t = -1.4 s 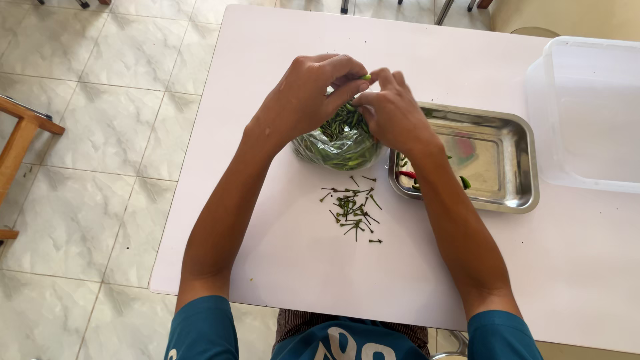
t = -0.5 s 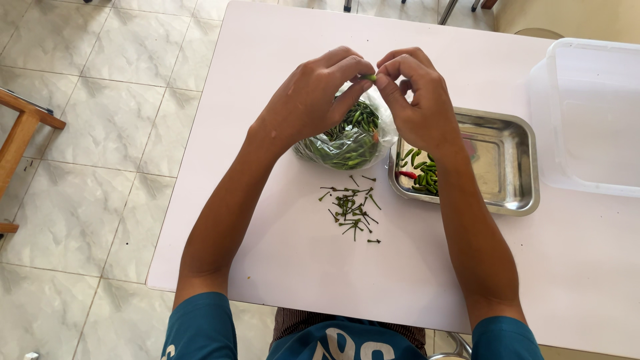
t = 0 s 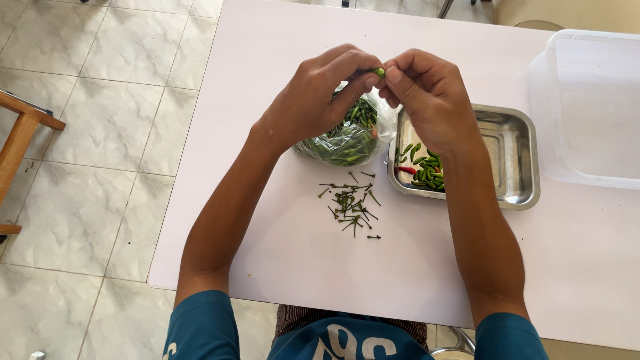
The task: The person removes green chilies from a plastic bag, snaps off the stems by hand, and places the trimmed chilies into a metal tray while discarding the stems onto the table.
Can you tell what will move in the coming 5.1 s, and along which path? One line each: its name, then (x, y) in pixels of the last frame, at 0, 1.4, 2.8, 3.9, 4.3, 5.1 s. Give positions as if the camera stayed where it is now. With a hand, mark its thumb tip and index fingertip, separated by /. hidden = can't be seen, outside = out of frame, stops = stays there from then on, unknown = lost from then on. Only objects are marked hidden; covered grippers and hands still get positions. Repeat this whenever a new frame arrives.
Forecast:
small bunch of green chilies: (378, 72) (376, 58) (371, 59) (379, 79) (369, 58) (378, 57)
left hand: (377, 80)/(377, 71) (375, 67)/(374, 51) (368, 66)/(366, 54) (380, 88)/(377, 72) (370, 66)/(366, 53) (377, 69)/(373, 51)
right hand: (393, 70)/(385, 78) (364, 116)/(352, 102) (364, 88)/(369, 77) (401, 81)/(397, 83) (380, 139)/(374, 137) (362, 97)/(366, 77)

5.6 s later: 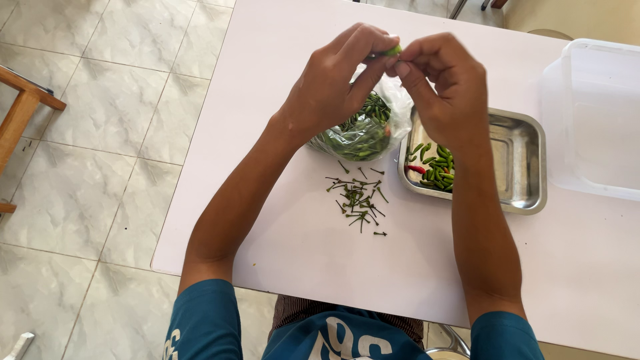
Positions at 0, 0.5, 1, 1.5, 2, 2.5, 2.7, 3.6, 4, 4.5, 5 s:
small bunch of green chilies: (391, 51) (386, 55) (390, 64) (387, 63) (414, 101) hidden hidden hidden hidden hidden hidden
small bunch of green chilies: hidden hidden hidden hidden hidden hidden hidden hidden (390, 88) (390, 76) (401, 74)
left hand: (388, 59)/(388, 45) (384, 64)/(382, 48) (389, 76)/(389, 57) (390, 72)/(389, 57) (423, 108)/(423, 97) (447, 176)/(444, 158) (397, 97)/(399, 82) (365, 86)/(371, 71) (377, 97)/(392, 77) (395, 84)/(396, 65) (395, 80)/(400, 66)
right hand: (396, 66)/(405, 60) (399, 81)/(402, 71) (407, 75)/(406, 74) (378, 154)/(374, 147) (430, 100)/(429, 89) (455, 151)/(455, 142) (416, 116)/(415, 99) (377, 89)/(381, 73) (389, 101)/(396, 82) (402, 73)/(406, 70) (412, 74)/(411, 75)

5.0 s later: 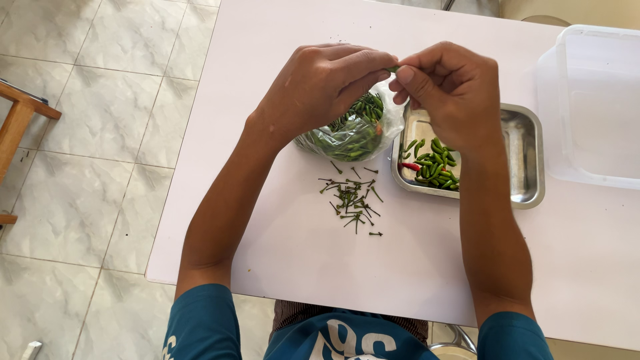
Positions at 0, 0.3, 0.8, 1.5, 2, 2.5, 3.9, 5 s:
small bunch of green chilies: (392, 69) (384, 66) (375, 64) (371, 54) (386, 63) (397, 64) (384, 57) (394, 60)
green chili stem: hidden (401, 79) (315, 184) stops
left hand: (386, 75)/(391, 60) (378, 73)/(384, 58) (375, 70)/(371, 59) (373, 60)/(375, 50) (383, 68)/(394, 53) (389, 71)/(397, 55) (382, 63)/(385, 51) (387, 68)/(395, 51)
right hand: (404, 68)/(402, 69) (409, 75)/(405, 87) (379, 99)/(375, 90) (378, 78)/(378, 70) (405, 58)/(402, 58) (417, 53)/(409, 60) (378, 110)/(379, 101) (414, 57)/(409, 57)

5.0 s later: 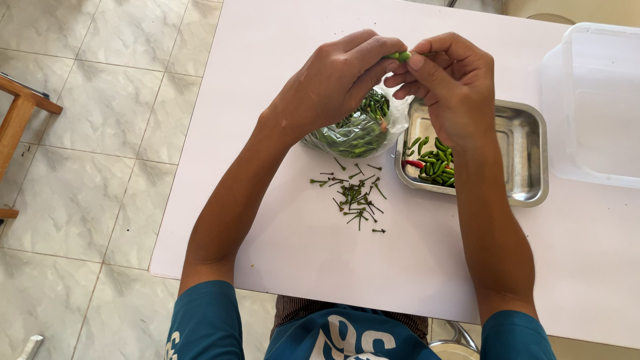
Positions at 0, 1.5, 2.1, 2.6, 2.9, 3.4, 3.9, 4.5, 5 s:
small bunch of green chilies: (399, 57) (392, 41) (388, 44) (385, 42) (381, 41) (387, 39) (391, 47) (390, 44) (445, 126)
left hand: (392, 65)/(400, 48) (383, 53)/(396, 25) (379, 56)/(391, 31) (378, 52)/(388, 28) (375, 50)/(385, 28) (385, 47)/(392, 27) (387, 54)/(395, 35) (385, 54)/(396, 32) (448, 132)/(451, 123)
right hand: (419, 55)/(413, 54) (369, 104)/(367, 97) (361, 111)/(357, 98) (359, 95)/(366, 86) (358, 96)/(357, 85) (387, 61)/(390, 51) (398, 64)/(397, 58) (371, 130)/(370, 122) (456, 116)/(440, 113)

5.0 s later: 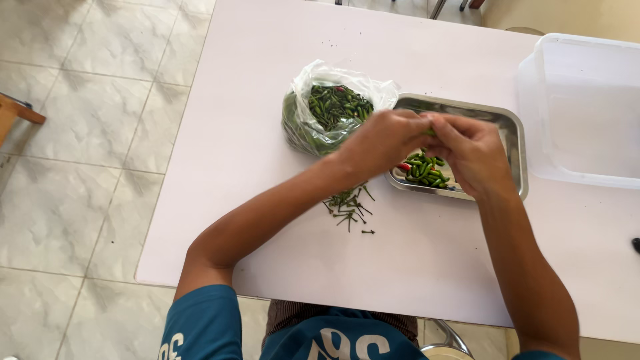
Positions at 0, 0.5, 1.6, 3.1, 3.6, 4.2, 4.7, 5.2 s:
thin dark green chili: hidden hidden (345, 87) (350, 87) (350, 72) (351, 68) (357, 74) hidden
left hand: (433, 138)/(435, 129) (431, 165)/(434, 144) (345, 94)/(341, 84) (355, 102)/(354, 57) (349, 76)/(345, 71) (345, 71)/(343, 63) (357, 78)/(359, 70) (348, 68)/(340, 71)
right hand: (440, 122)/(425, 120) (458, 161)/(459, 149) (357, 86)/(355, 79) (360, 83)/(359, 77) (369, 78)/(367, 54) (362, 80)/(355, 71) (367, 76)/(362, 77) (349, 126)/(349, 120)

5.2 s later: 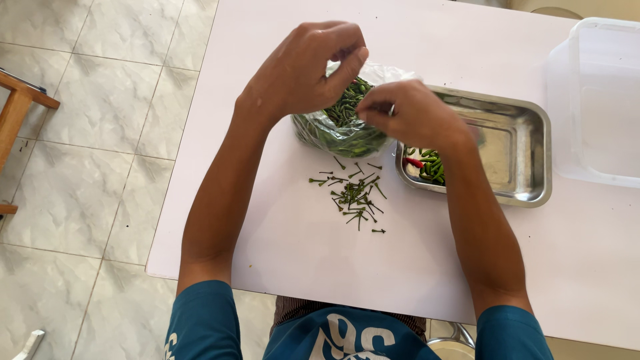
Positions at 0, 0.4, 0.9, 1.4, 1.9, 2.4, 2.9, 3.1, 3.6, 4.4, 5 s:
small green chili: hidden hidden hidden hidden hidden hidden (378, 70) (381, 66) (389, 68) (409, 46) (422, 39)
left hand: (362, 55)/(353, 58) (365, 65)/(362, 62) (366, 57)/(361, 59) (370, 64)/(365, 62) (361, 68)/(360, 66) (360, 70)/(360, 68) (373, 59)/(372, 57) (378, 54)/(378, 53) (386, 56)/(387, 57) (402, 40)/(401, 35) (414, 49)/(415, 39)
right hand: (362, 115)/(361, 108) (366, 107)/(361, 99) (372, 136)/(367, 132) (369, 105)/(369, 99) (365, 101)/(358, 87) (364, 101)/(368, 97) (384, 64)/(388, 66) (385, 60)/(386, 60) (396, 61)/(396, 60) (420, 43)/(416, 47) (434, 44)/(421, 51)

